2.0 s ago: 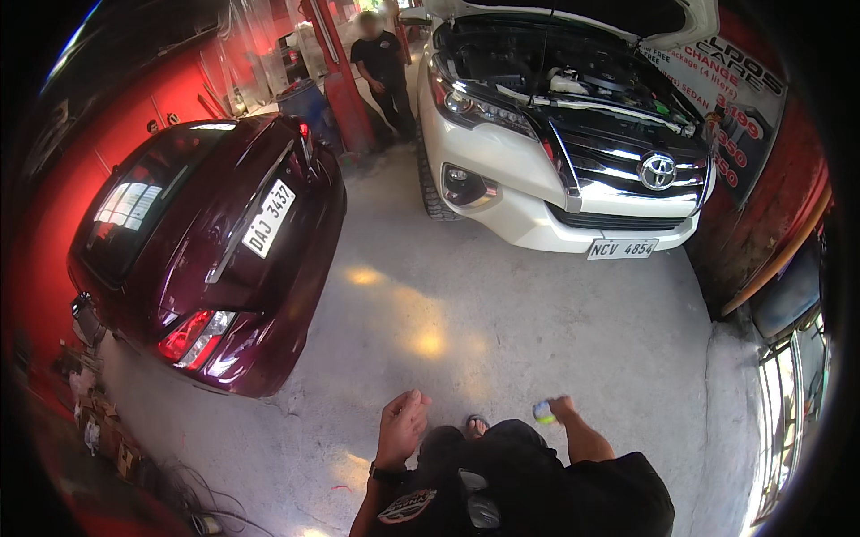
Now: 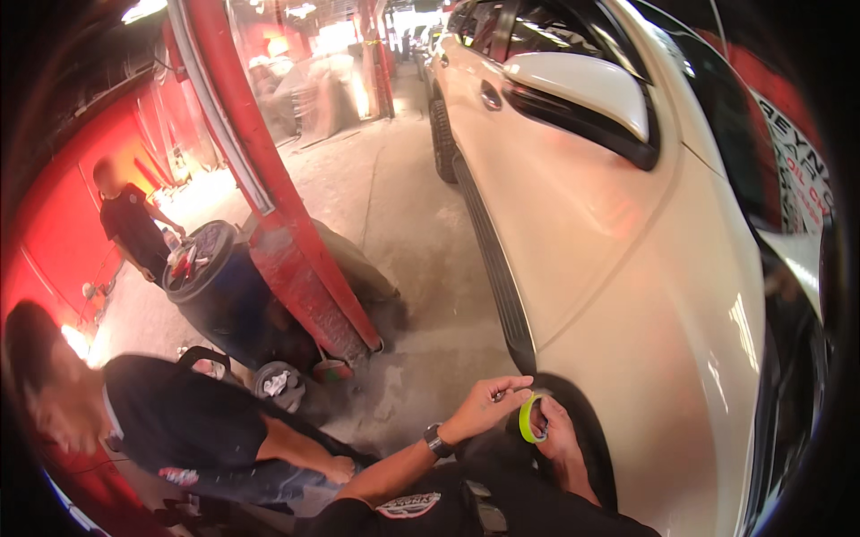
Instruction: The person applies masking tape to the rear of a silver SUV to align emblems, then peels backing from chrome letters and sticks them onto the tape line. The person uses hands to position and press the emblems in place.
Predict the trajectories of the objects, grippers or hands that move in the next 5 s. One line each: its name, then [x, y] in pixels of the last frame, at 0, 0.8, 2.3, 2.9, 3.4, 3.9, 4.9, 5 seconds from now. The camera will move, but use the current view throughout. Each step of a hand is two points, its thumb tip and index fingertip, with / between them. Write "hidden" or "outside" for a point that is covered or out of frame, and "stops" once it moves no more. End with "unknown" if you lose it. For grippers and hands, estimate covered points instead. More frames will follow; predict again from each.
yellow-green masking tape roll: [533, 419] [439, 162] [402, 86] [398, 71] [404, 66] [409, 60] [406, 48] [406, 48]
small chrome emblem letters: [499, 396] [420, 162] [391, 83] [392, 71] [400, 66] [407, 60] [402, 49] [402, 49]
left hand: [526, 394]/[530, 385] [428, 154]/[430, 155] [396, 83]/[396, 83] [396, 71]/[396, 71] [404, 66]/[404, 66] [409, 60]/[409, 60] [404, 49]/[404, 49] [405, 48]/[404, 48]
right hand: [546, 397]/[538, 410] [439, 152]/[434, 159] [400, 86]/[397, 89] [411, 63]/[408, 67] [420, 44]/[416, 41] [418, 57]/[419, 58] [406, 49]/[406, 49] [406, 48]/[406, 49]

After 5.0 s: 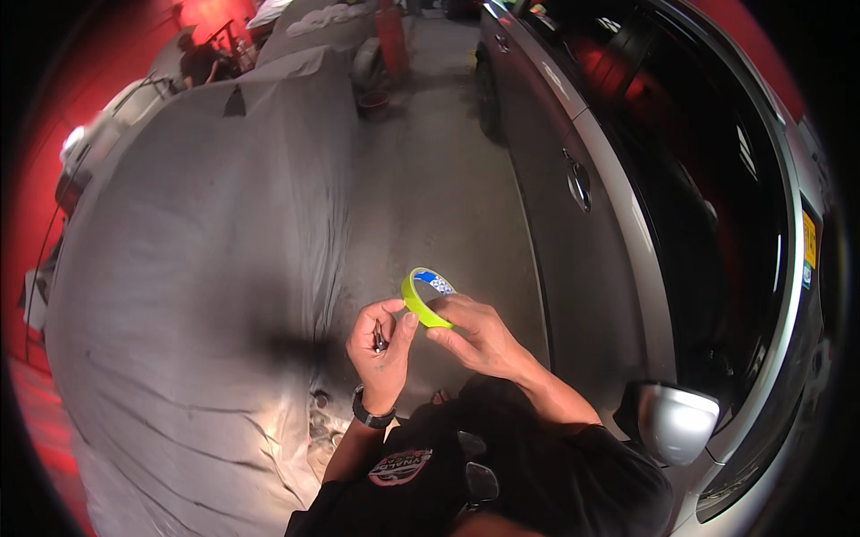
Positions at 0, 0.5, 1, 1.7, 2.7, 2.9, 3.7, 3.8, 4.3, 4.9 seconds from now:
yellow-green masking tape roll: [430, 297] [436, 139] [428, 69] [423, 29] [458, 10] [462, 10] [515, 12] [523, 12] [553, 22] [582, 31]
small chrome emblem letters: [380, 340] [404, 146] [407, 73] [407, 33] [448, 10] [454, 10] [513, 11] [520, 12] [556, 25] [590, 35]
left hand: [412, 317]/[403, 310] [419, 141]/[418, 143] [417, 72]/[416, 73] [414, 32]/[416, 33] [453, 10]/[453, 11] [458, 11]/[459, 12] [516, 12]/[516, 13] [524, 13]/[524, 14] [557, 24]/[556, 25] [587, 36]/[587, 36]
right hand: [431, 339]/[434, 326] [438, 145]/[440, 147] [427, 67]/[430, 70] [423, 23]/[424, 25] [457, 6]/[458, 8] [461, 6]/[462, 9] [512, 8]/[513, 10] [521, 8]/[522, 10] [550, 19]/[550, 20] [582, 26]/[581, 27]

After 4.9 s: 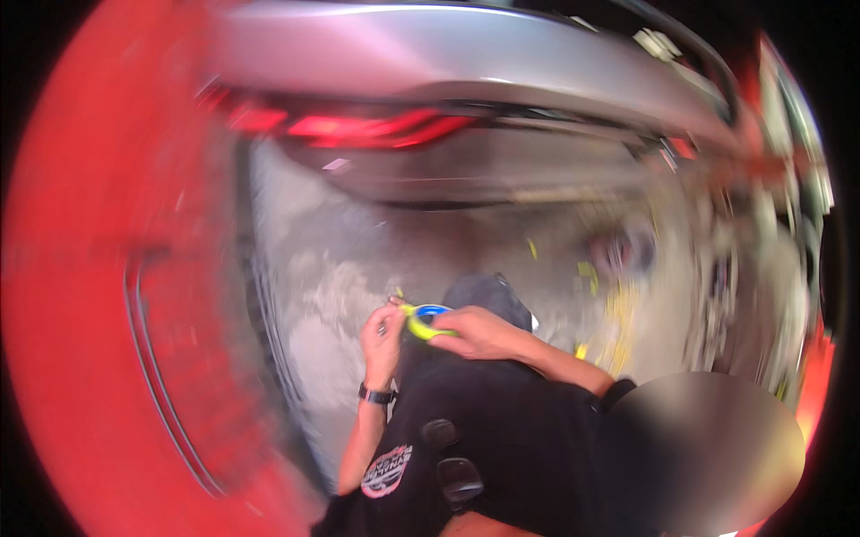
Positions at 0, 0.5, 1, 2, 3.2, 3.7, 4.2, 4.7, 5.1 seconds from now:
yellow-green masking tape roll: [430, 321] [391, 314] [387, 319] [414, 253] [440, 234] [490, 248] [462, 257] [419, 259] [415, 248]
small chrome emblem letters: [382, 328] [353, 285] [361, 287] [383, 245] [372, 226] [397, 234] [397, 236] [361, 230] [358, 229]
left hand: [399, 312]/[400, 312] [375, 285]/[372, 291] [377, 289]/[374, 293] [393, 239]/[393, 240] [378, 212]/[378, 212] [417, 232]/[419, 227] [421, 236]/[416, 228] [377, 229]/[378, 217] [378, 220]/[370, 217]
right hand: [434, 342]/[438, 335] [392, 336]/[397, 333] [389, 330]/[391, 326] [415, 269]/[419, 263] [443, 250]/[452, 246] [501, 246]/[505, 258] [460, 258]/[472, 270] [422, 259]/[437, 266] [413, 258]/[426, 265]

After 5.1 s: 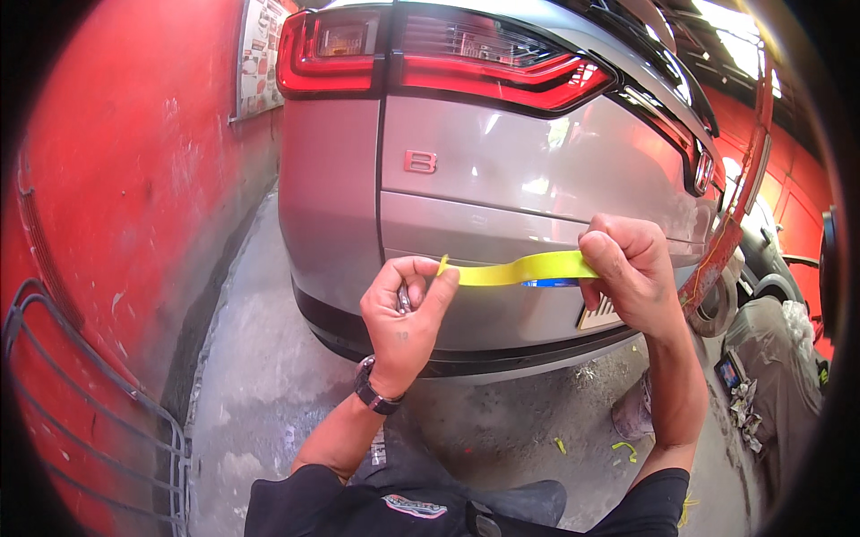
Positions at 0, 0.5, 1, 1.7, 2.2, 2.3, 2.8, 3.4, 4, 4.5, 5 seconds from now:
yellow-green masking tape roll: [552, 268] [538, 216] [536, 200] [541, 191] [542, 190] [542, 190] [548, 189] [553, 193] [555, 193] [669, 234] [665, 230]
small chrome emblem letters: [404, 301] [362, 232] [364, 207] [369, 201] [371, 201] [373, 202] [371, 200] [332, 208] hidden hidden hidden
left hand: [452, 274]/[436, 270] [396, 199]/[393, 204] [389, 178]/[383, 180] [391, 179]/[387, 185] [393, 179]/[389, 184] [393, 178]/[389, 184] [393, 179]/[388, 184] [362, 178]/[347, 171] [396, 220]/[412, 172] [396, 215]/[411, 171] [388, 218]/[397, 171]
right hand: [580, 236]/[588, 278] [520, 251]/[510, 229] [520, 220]/[490, 195] [528, 213]/[490, 190] [531, 211]/[491, 191] [531, 210]/[492, 192] [538, 210]/[494, 191] [540, 215]/[496, 192] [552, 219]/[566, 212] [665, 239]/[677, 255] [659, 232]/[675, 250]

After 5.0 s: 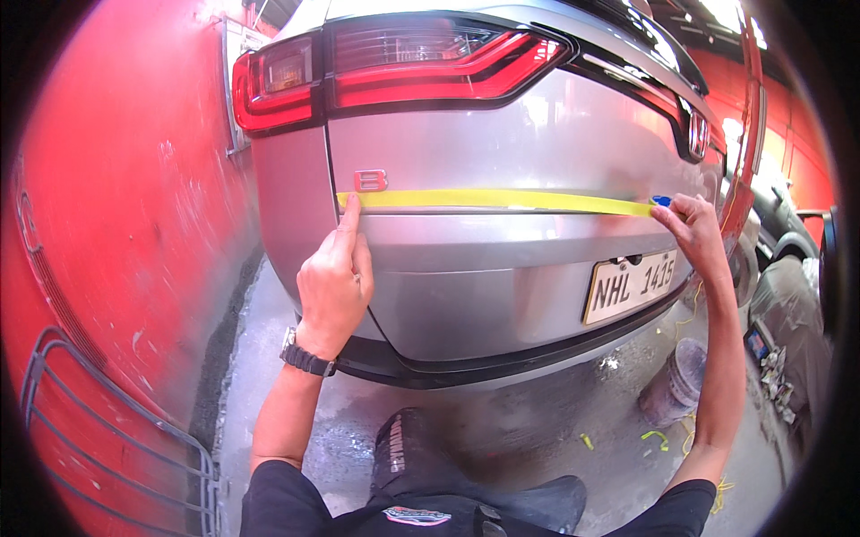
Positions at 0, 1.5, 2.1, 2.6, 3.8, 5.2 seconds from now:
yellow-green masking tape roll: [662, 207] [655, 210] [658, 205] [663, 210] [707, 218] [658, 202]
right hand: [656, 209]/[677, 226] [644, 207]/[665, 218] [644, 205]/[666, 218] [652, 209]/[670, 216] [700, 220]/[711, 232] [650, 201]/[667, 209]

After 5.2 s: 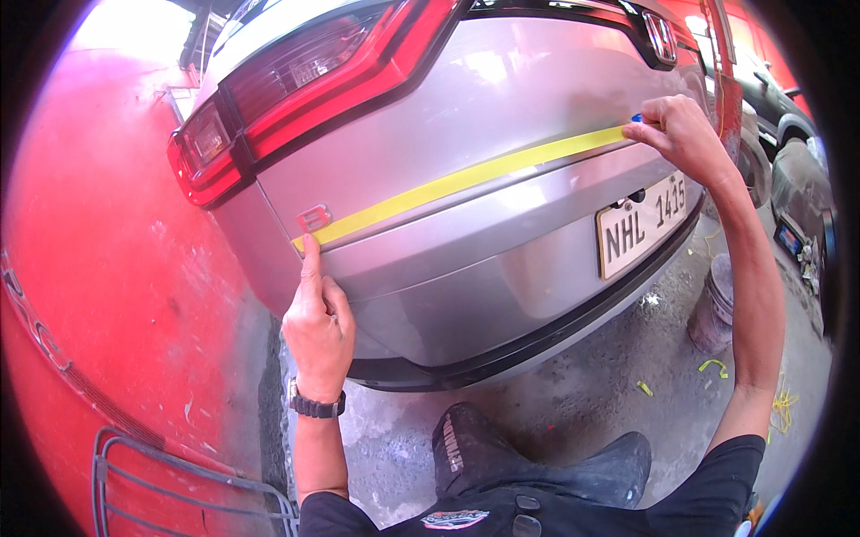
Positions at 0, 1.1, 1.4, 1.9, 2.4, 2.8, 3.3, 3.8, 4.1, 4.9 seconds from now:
yellow-green masking tape roll: [641, 125] [737, 143] [664, 124] [648, 126] [633, 125] [635, 129] [651, 132] [638, 168] [635, 198] [645, 213]
left hand: [324, 283]/[306, 232] [332, 279]/[313, 231] [330, 283]/[308, 231] [328, 284]/[308, 233] [327, 289]/[308, 239] [344, 305]/[326, 262] [514, 453]/[518, 442] [498, 483]/[496, 490] [438, 491]/[434, 500] [470, 416]/[469, 436]
right hand: [632, 128]/[654, 129] [740, 161]/[758, 171] [659, 137]/[690, 146] [639, 134]/[667, 142] [620, 132]/[643, 139] [623, 135]/[643, 140] [619, 143]/[640, 150] [611, 180]/[628, 187] [610, 214]/[622, 208] [626, 220]/[637, 227]

